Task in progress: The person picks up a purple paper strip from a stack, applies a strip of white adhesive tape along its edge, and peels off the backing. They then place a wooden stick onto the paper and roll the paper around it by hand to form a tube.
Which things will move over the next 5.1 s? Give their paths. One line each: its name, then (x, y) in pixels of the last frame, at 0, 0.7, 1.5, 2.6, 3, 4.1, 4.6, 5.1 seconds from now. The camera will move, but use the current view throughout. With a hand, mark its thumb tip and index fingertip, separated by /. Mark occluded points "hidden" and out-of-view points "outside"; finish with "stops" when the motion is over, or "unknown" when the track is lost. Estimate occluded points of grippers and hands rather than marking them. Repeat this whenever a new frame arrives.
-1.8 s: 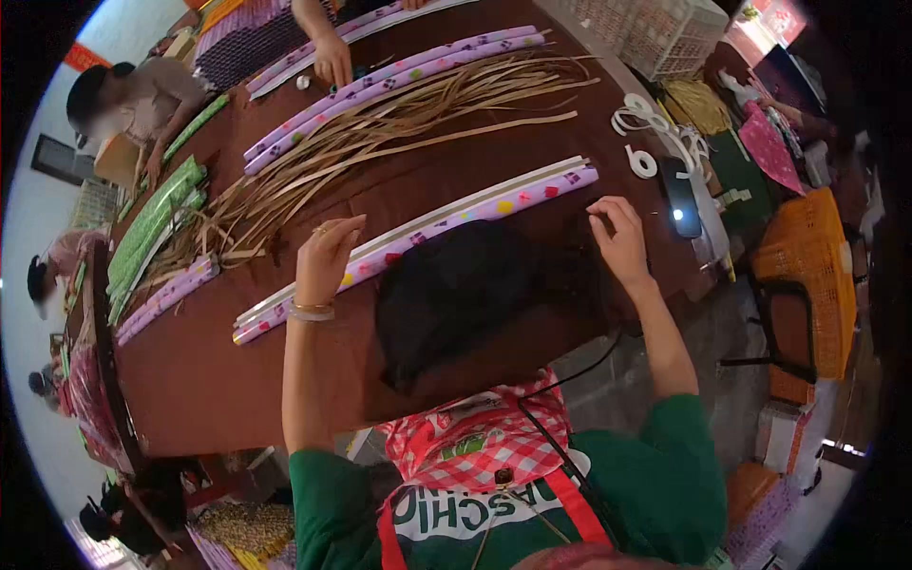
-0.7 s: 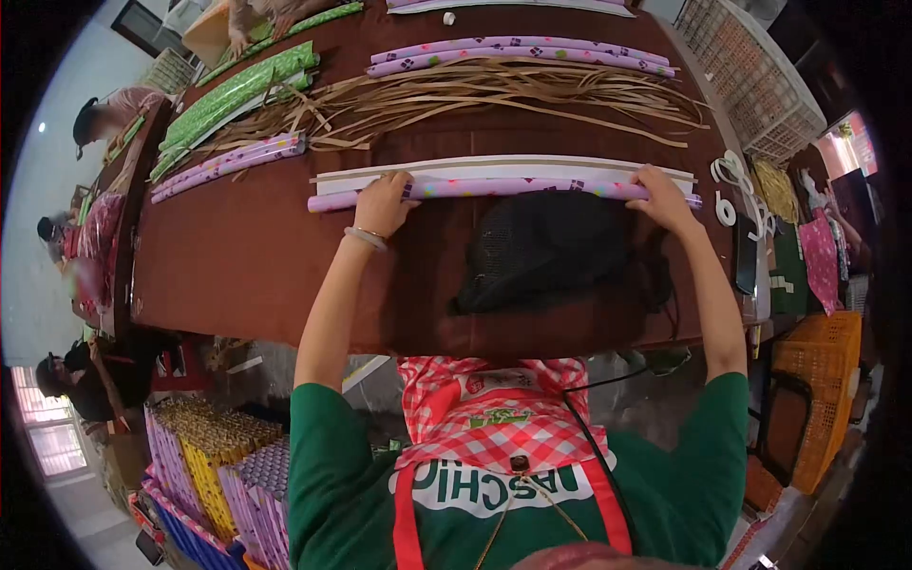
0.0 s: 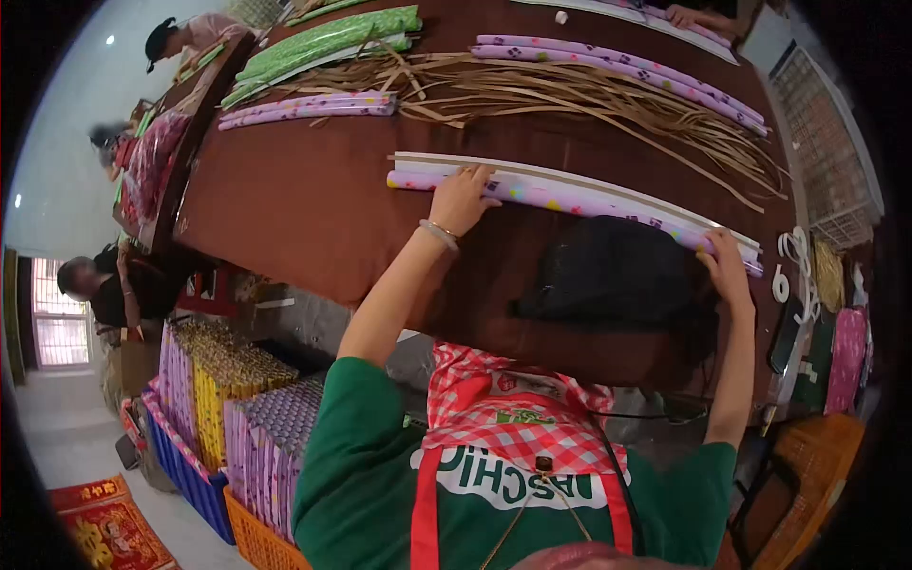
purple patterned paper tube: (586, 199) (622, 213) (607, 217) (586, 209) (589, 212) (594, 199) (600, 182) (597, 179)
left hand: (496, 200)/(490, 173) (493, 201)/(490, 179) (495, 206)/(491, 181) (490, 203)/(488, 179) (492, 201)/(490, 179) (496, 183)/(506, 156) (509, 167)/(515, 135) (506, 161)/(516, 134)
right hand: (702, 255)/(708, 237) (699, 257)/(709, 242) (698, 265)/(708, 244) (701, 262)/(706, 243) (700, 260)/(708, 240) (708, 240)/(705, 225) (670, 220)/(669, 182) (646, 207)/(618, 196)

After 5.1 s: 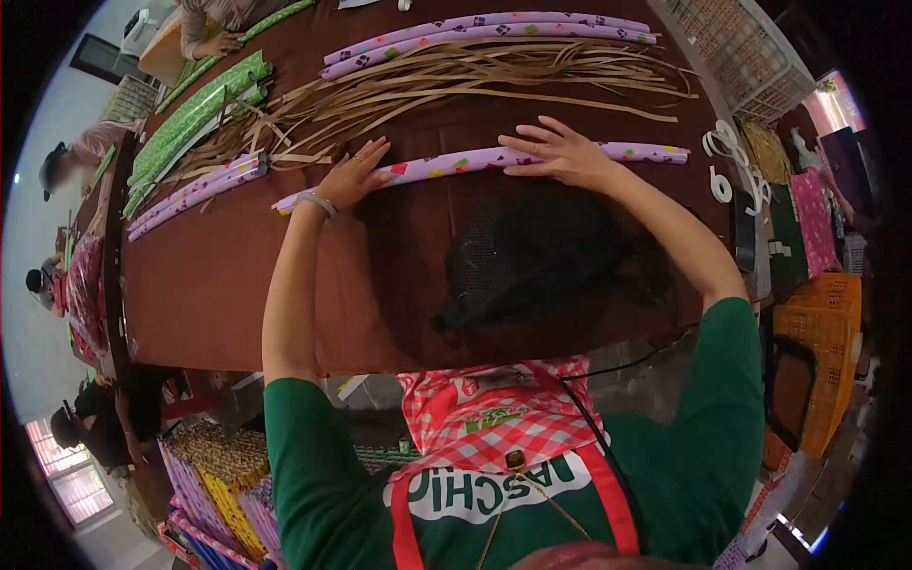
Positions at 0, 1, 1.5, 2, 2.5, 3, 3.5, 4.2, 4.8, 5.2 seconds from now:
purple patterned paper tube: (482, 158) (501, 157) (496, 155) (485, 158) (474, 160) (469, 161) (463, 162) (464, 160) (461, 161) (453, 165)
right hand: (544, 165)/(508, 167) (599, 185)/(595, 150) (688, 178)/(702, 162) (561, 168)/(548, 126) (523, 172)/(496, 171) (501, 177)/(466, 170) (478, 180)/(441, 172) (479, 180)/(437, 159) (472, 171)/(449, 123) (472, 174)/(449, 123)

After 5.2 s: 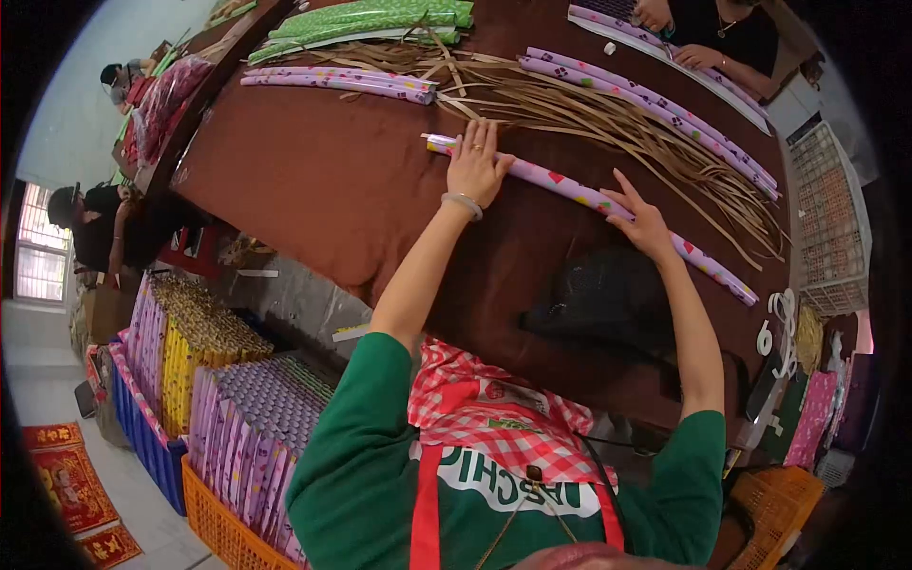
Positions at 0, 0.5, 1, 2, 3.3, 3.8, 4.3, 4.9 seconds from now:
purple patterned paper tube: (601, 202) (600, 201) (601, 202) (608, 205) (613, 208) (460, 152) (333, 95) (331, 98)
left hand: (511, 158)/(492, 122) (396, 139)/(370, 139) (420, 136)/(417, 135) (435, 139)/(430, 145) (434, 138)/(430, 144) (350, 169)/(332, 152) (364, 195)/(346, 172) (363, 192)/(343, 169)
right hand: (610, 219)/(618, 169) (609, 219)/(618, 168) (610, 220)/(619, 168) (710, 270)/(711, 252) (715, 278)/(734, 252) (622, 229)/(626, 208) (428, 121)/(442, 105) (450, 175)/(462, 162)

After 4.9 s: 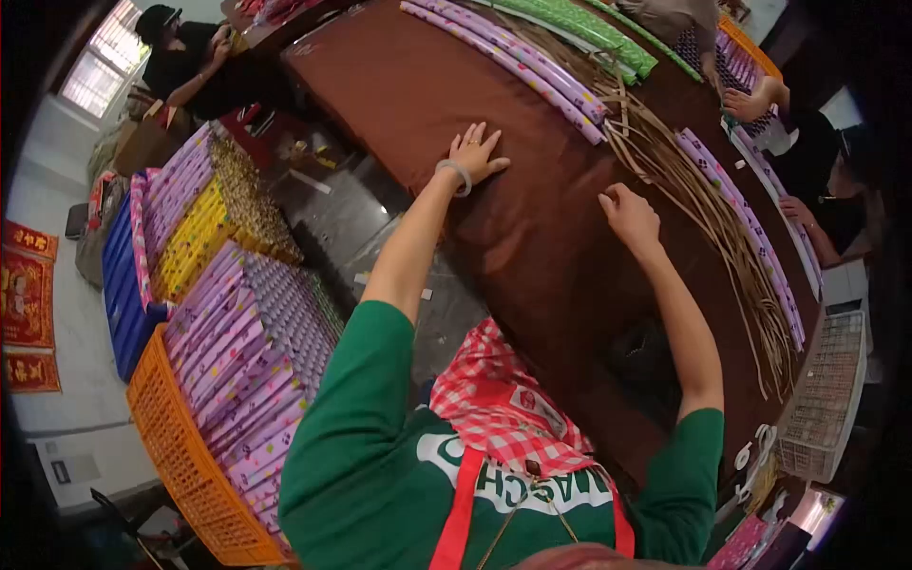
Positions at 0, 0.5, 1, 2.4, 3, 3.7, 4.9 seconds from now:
purple patterned paper tube with white flap: hidden hidden (253, 397) (295, 429) (372, 376) (649, 333) (673, 312)
left hand: (507, 164)/(495, 133) (366, 372)/(360, 361) (270, 408)/(262, 394) (349, 399)/(347, 399) (559, 294)/(548, 272) (696, 352)/(719, 349) (658, 295)/(668, 287)
right hand: (603, 198)/(614, 193) (643, 400)/(633, 389) (604, 398)/(593, 393) (452, 371)/(439, 358) (506, 327)/(475, 295) (772, 416)/(771, 414) (722, 409)/(734, 401)

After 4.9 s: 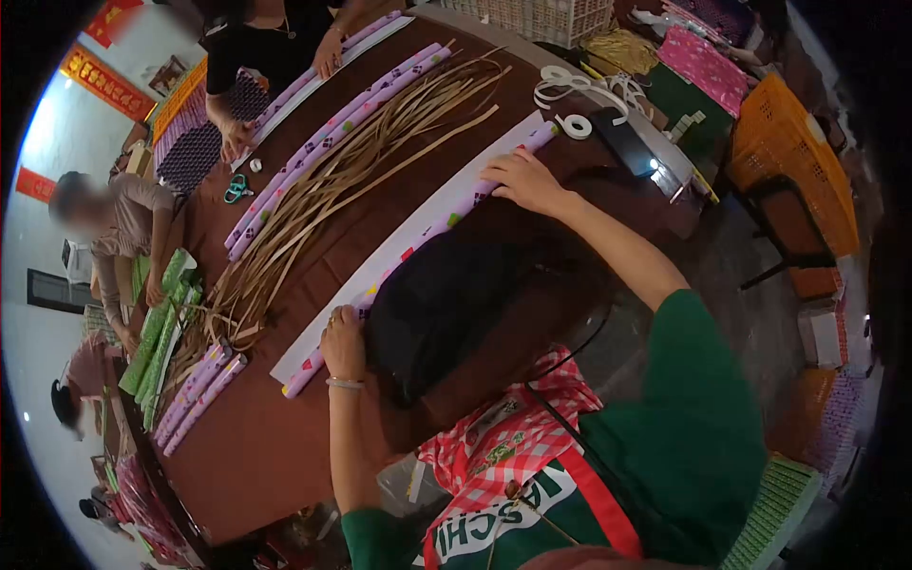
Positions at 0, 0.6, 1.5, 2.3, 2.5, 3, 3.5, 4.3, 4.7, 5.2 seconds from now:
purple patterned paper tube with white flap: (406, 242) (409, 246) (412, 243) (397, 279) stops
white tape roll: (577, 127) (575, 125) (443, 183) (392, 297) (393, 306) (354, 315) (336, 301) hidden hidden hidden
left hand: (357, 320)/(347, 310) (357, 328)/(349, 313) (356, 326)/(348, 305) (350, 319)/(356, 307) (359, 323)/(368, 319) (276, 378)/(277, 376) (277, 372)/(275, 372) stops
right hand: (496, 195)/(485, 177) (577, 136)/(577, 125) (458, 186)/(447, 179) (408, 298)/(407, 290) (409, 315)/(404, 302) (325, 315)/(349, 318) (321, 318)/(340, 307) (312, 327)/(336, 312) (313, 325)/(336, 311) (314, 319)/(333, 309)

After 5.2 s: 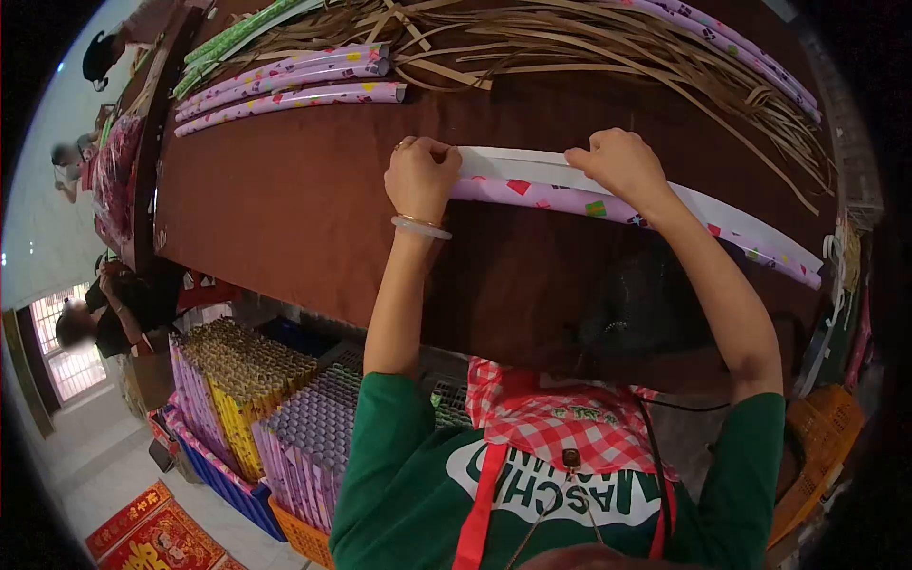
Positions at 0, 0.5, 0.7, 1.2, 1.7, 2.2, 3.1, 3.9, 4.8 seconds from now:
left hand: (450, 152)/(443, 156) (450, 151)/(444, 156) (447, 150)/(444, 155) (448, 149)/(444, 153) (447, 150)/(446, 154) (449, 148)/(443, 149) (442, 149)/(435, 149) (458, 151)/(405, 139) (457, 154)/(407, 136)
right hand: (575, 158)/(600, 171) (576, 151)/(593, 163) (578, 154)/(582, 152) (580, 155)/(583, 160) (573, 147)/(590, 165) (571, 160)/(592, 158) (567, 156)/(582, 144) stops

